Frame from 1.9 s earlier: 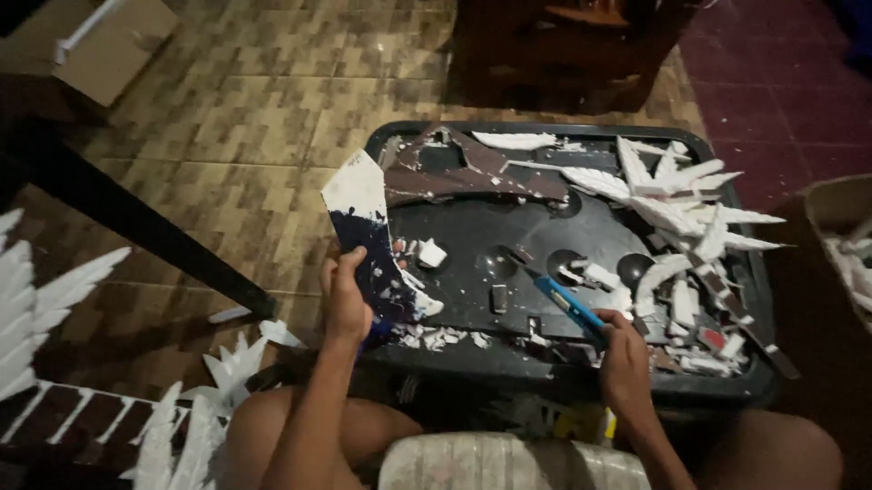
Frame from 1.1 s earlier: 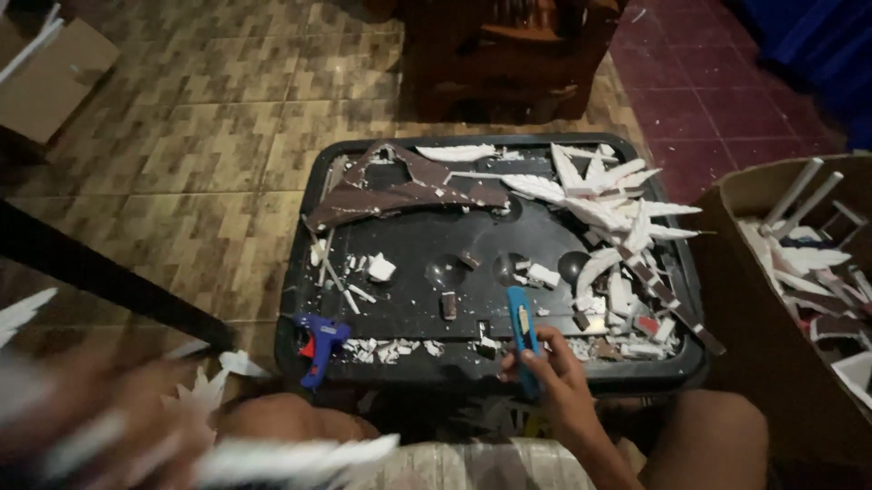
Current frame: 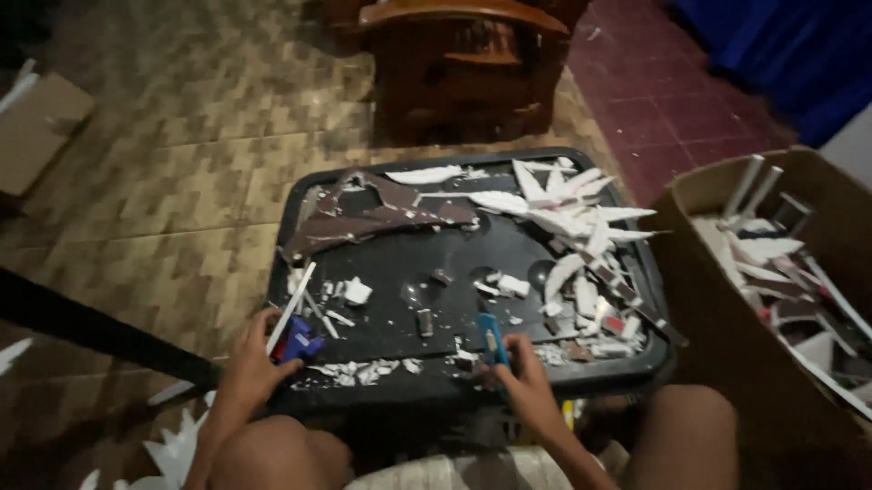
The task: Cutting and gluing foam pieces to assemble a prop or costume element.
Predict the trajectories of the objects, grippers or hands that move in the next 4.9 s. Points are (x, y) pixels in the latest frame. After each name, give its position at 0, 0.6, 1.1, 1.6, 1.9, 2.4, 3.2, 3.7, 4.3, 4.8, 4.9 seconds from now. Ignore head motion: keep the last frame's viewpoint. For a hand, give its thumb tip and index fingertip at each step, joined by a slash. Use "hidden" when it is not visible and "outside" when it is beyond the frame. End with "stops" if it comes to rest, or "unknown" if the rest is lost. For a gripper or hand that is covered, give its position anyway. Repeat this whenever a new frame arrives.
navy and white foam piece: (290, 310) (297, 251) (360, 232) (425, 243) (432, 232) (415, 234) (451, 244) (471, 257) (445, 230) (453, 249) (455, 250)
blue utility knife: (492, 343) (496, 346) (504, 325) (479, 306) (494, 305) (497, 310) (487, 329) (489, 337) (500, 347) stops
left hand: (293, 369)/(278, 315) (277, 270)/(322, 248) (317, 219)/(392, 210) (384, 219)/(451, 237) (391, 222)/(459, 235) (369, 225)/(445, 237) (405, 241)/(459, 264) (427, 252)/(467, 283) (407, 250)/(453, 257) (418, 267)/(475, 278) (421, 266)/(476, 280)
right hand: (499, 371)/(497, 348) (503, 353)/(493, 351) (508, 319)/(486, 314) (463, 318)/(479, 297) (479, 319)/(496, 290) (482, 321)/(493, 295) (489, 329)/(505, 362) (482, 343)/(483, 362) (481, 360)/(498, 380) (467, 353)/(465, 317) (470, 349)/(470, 319)

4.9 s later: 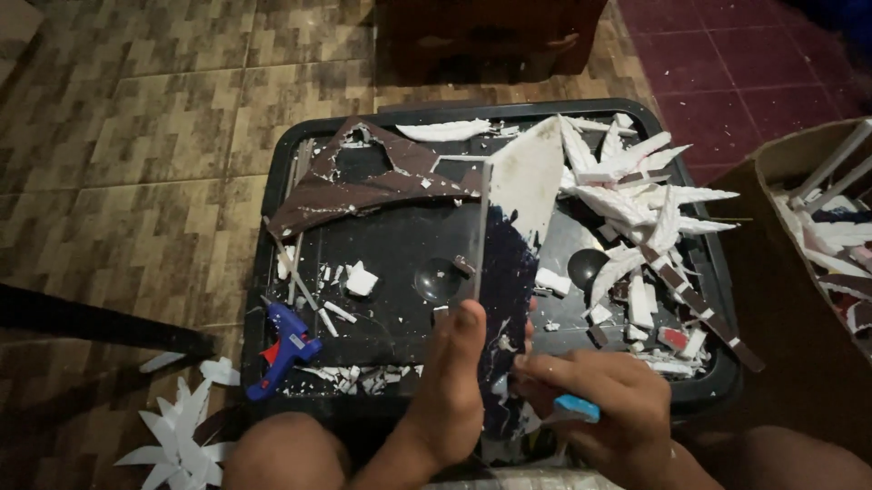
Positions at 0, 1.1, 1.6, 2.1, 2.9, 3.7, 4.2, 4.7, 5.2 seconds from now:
navy and white foam piece: (511, 275) (479, 267) (341, 326) (189, 391) (410, 262) (509, 284) (489, 297) (449, 269) (450, 273)
blue utility knife: (575, 410) (611, 383) (617, 313) (641, 318) (631, 312) (550, 353) (571, 346) (594, 352) (525, 370)
left hand: (464, 307)/(535, 313) (424, 276)/(508, 281) unknown
right hand: (528, 414)/(525, 367) (571, 403)/(562, 389) (583, 322)/(589, 286) (607, 331)/(614, 289) (588, 325)/(576, 315) (507, 355)/(512, 345) (536, 353)/(539, 370) (539, 352)/(540, 306) (518, 389)/(519, 357)

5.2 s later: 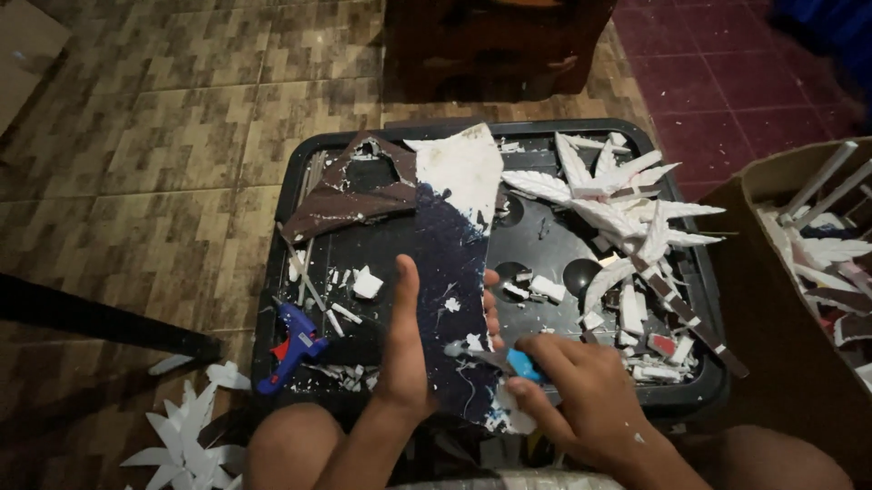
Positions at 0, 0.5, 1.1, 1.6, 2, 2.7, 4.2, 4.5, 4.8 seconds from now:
navy and white foam piece: (454, 272) (473, 280) (425, 258) (432, 267) (437, 265) (436, 272) stops
blue utility knife: (523, 366) (531, 411) (603, 337) (518, 410) (523, 373) (501, 392) (579, 343) (544, 368) (542, 387)
left hand: (399, 263)/(490, 276) (430, 271)/(501, 289) (392, 271)/(460, 270) (408, 307)/(468, 280) (409, 297)/(478, 278) (407, 300)/(472, 287) (394, 290)/(474, 277) (388, 283)/(475, 275) (382, 281)/(481, 279)
right hand: (516, 383)/(517, 354) (499, 404)/(496, 368) (557, 334)/(560, 332) (489, 412)/(486, 382) (502, 378)/(501, 359) (492, 408)/(497, 374) (536, 345)/(534, 353) (524, 390)/(532, 348) (514, 398)/(546, 377)

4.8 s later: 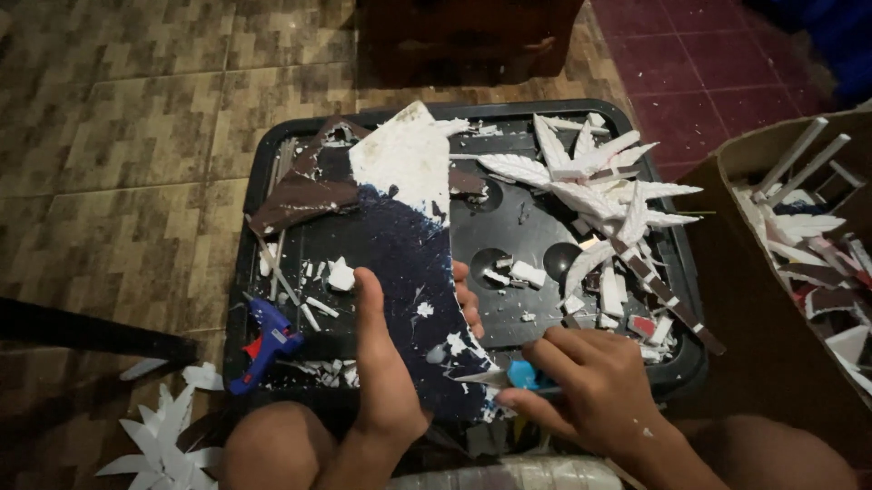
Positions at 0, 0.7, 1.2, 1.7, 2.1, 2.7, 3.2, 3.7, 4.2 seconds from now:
navy and white foam piece: (411, 264) (418, 271) (440, 282) (441, 278) (441, 278) (452, 283) (436, 275) (452, 291) (461, 305)
blue utility knife: (525, 377) (519, 376) (521, 391) (519, 378) (521, 372) (522, 377) (513, 377) (514, 379) (510, 387)
left hand: (355, 274)/(459, 269) (358, 279)/(462, 275) (378, 275)/(481, 287) (384, 273)/(480, 287) (382, 278)/(479, 286) (391, 277)/(485, 290) (370, 283)/(478, 286) (392, 268)/(485, 296) (409, 264)/(491, 302)
right hand: (496, 390)/(528, 367) (492, 390)/(526, 370) (494, 415)/(516, 383) (492, 401)/(517, 378) (495, 387)/(531, 373) (494, 388)/(536, 371) (481, 400)/(530, 368) (479, 406)/(528, 375) (480, 422)/(502, 405)

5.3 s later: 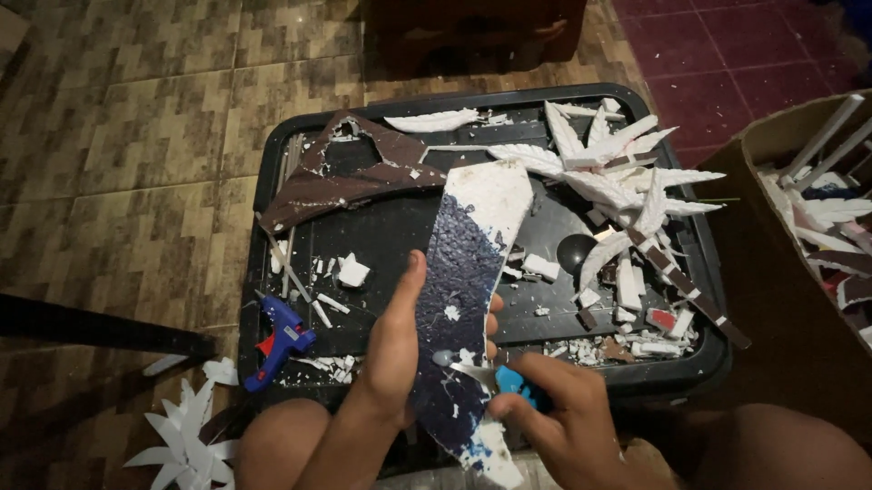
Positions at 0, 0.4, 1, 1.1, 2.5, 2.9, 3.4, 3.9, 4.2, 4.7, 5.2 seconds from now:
navy and white foam piece: (461, 297) (460, 299) (439, 274) (431, 269) (321, 260) (324, 264) (325, 276) (327, 283) (349, 275) (371, 261) (383, 263)
blue utility knife: (511, 382) (510, 381) (495, 376) (498, 376) (496, 381) (484, 390) (484, 385) (484, 377) (489, 360) (493, 344) (491, 346)
left hand: (407, 260)/(480, 277) (406, 260)/(478, 275) (384, 258)/(464, 276) (380, 262)/(462, 273) (286, 320)/(360, 254) (303, 322)/(381, 262) (307, 334)/(386, 268) (324, 349)/(379, 267) (346, 334)/(393, 261) (336, 296)/(406, 248) (337, 288)/(410, 251)
right hand: (485, 406)/(496, 393) (486, 394)/(496, 406) (495, 384)/(492, 408) (497, 386)/(494, 410) (480, 398)/(493, 400) (487, 416)/(489, 391) (491, 413)/(490, 384) (492, 403)/(505, 381) (497, 386)/(517, 368) (494, 370)/(519, 351) (486, 370)/(499, 363)

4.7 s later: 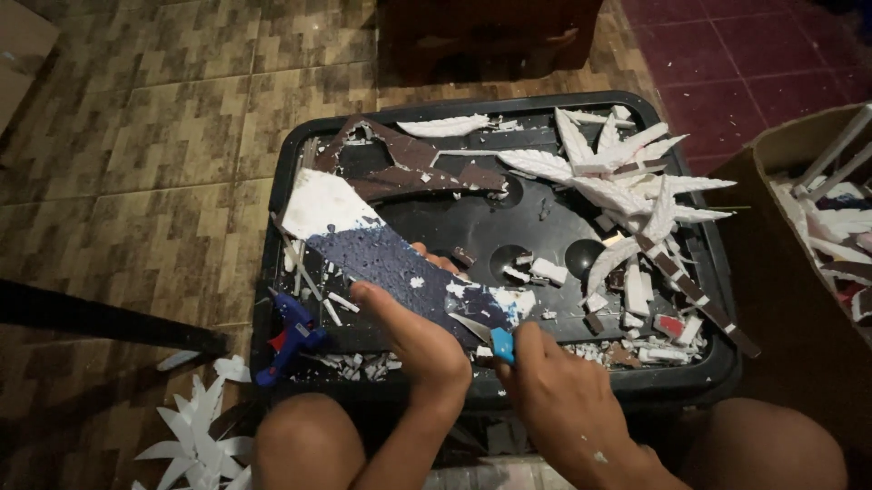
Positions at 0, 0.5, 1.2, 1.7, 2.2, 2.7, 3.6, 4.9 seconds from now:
navy and white foam piece: (384, 261) (396, 264) (369, 271) (379, 268) (442, 271) (474, 278) (518, 303) (510, 293)
blue utility knife: (503, 346) (501, 348) (504, 360) (500, 359) (510, 371) (527, 370) (520, 394) (524, 418)
left hand: (350, 295)/(418, 250) (350, 287)/(422, 253) (342, 308)/(400, 253) (341, 289)/(407, 257) (391, 250)/(472, 268) (429, 254)/(494, 269) (475, 288)/(520, 322) (459, 285)/(518, 311)
right hand: (504, 372)/(529, 354) (496, 372)/(509, 365) (492, 373)/(514, 371) (483, 373)/(531, 364) (489, 400)/(517, 373) (528, 372)/(550, 423) (529, 395)/(551, 443) (519, 393)/(548, 460)

